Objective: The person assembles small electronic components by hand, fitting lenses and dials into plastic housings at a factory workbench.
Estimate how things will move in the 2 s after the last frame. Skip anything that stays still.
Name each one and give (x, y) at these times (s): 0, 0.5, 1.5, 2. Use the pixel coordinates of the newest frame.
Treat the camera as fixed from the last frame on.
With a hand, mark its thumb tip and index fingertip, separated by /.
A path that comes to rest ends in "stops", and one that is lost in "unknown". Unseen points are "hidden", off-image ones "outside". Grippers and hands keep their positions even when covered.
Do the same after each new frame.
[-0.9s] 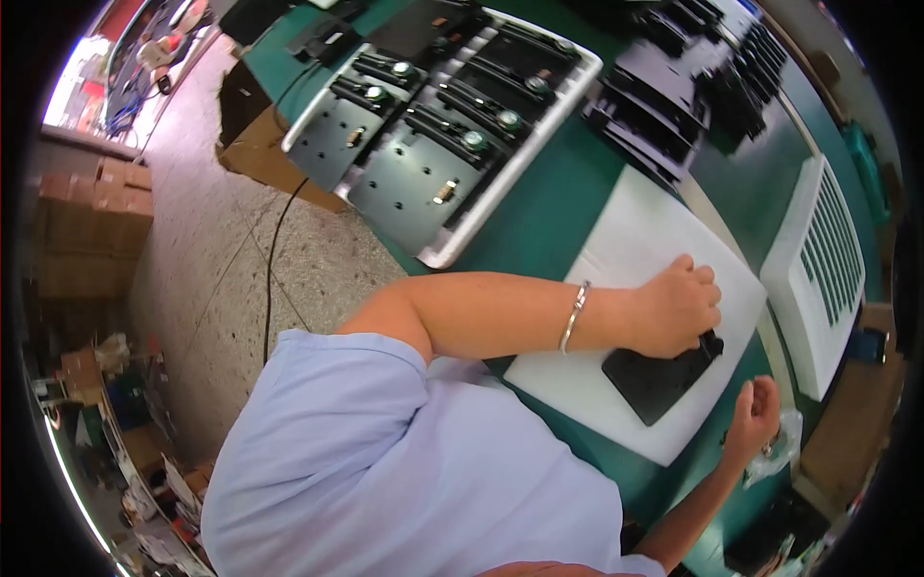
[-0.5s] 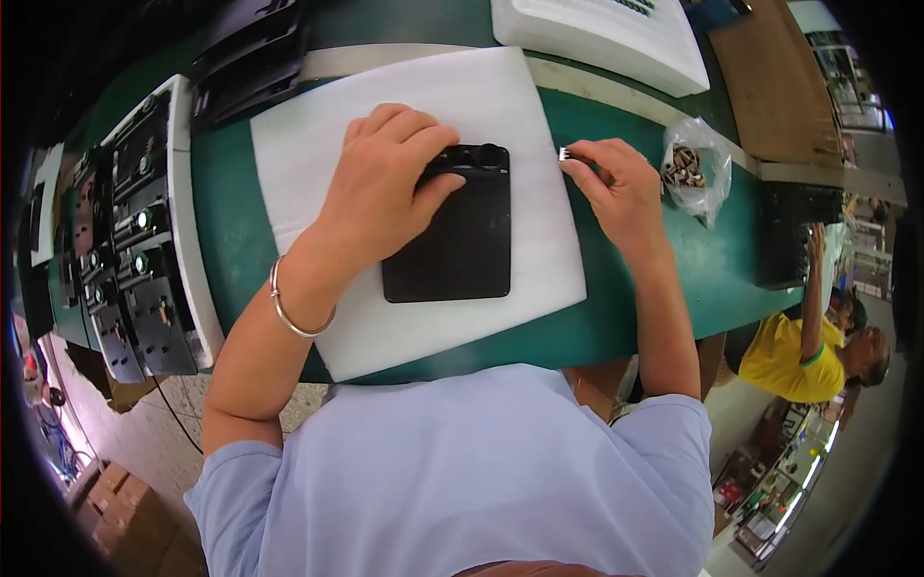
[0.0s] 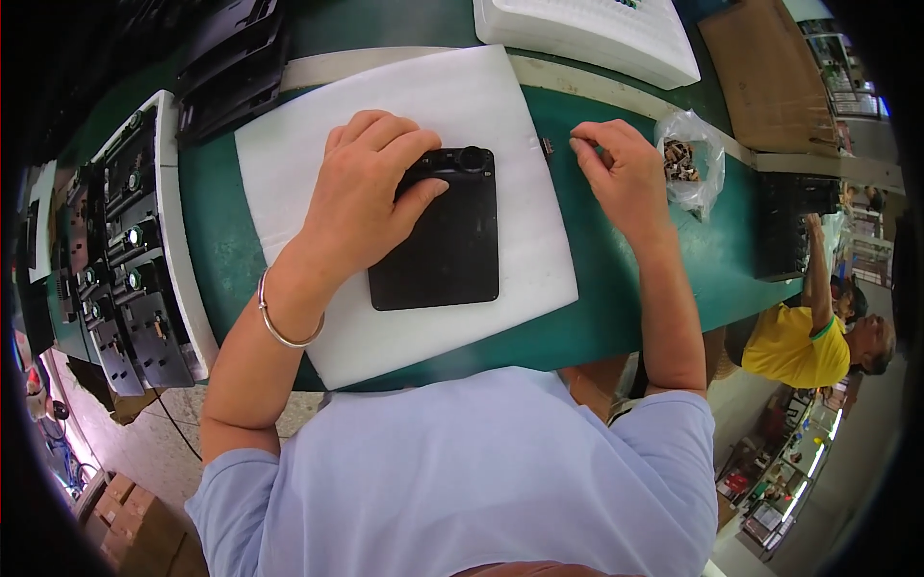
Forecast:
small metal cylindrical part: (547, 146) (553, 132) (564, 129) (566, 127)
right hand: (580, 145)/(577, 129) (559, 136)/(557, 124) (577, 137)/(564, 116) (575, 137)/(563, 119)

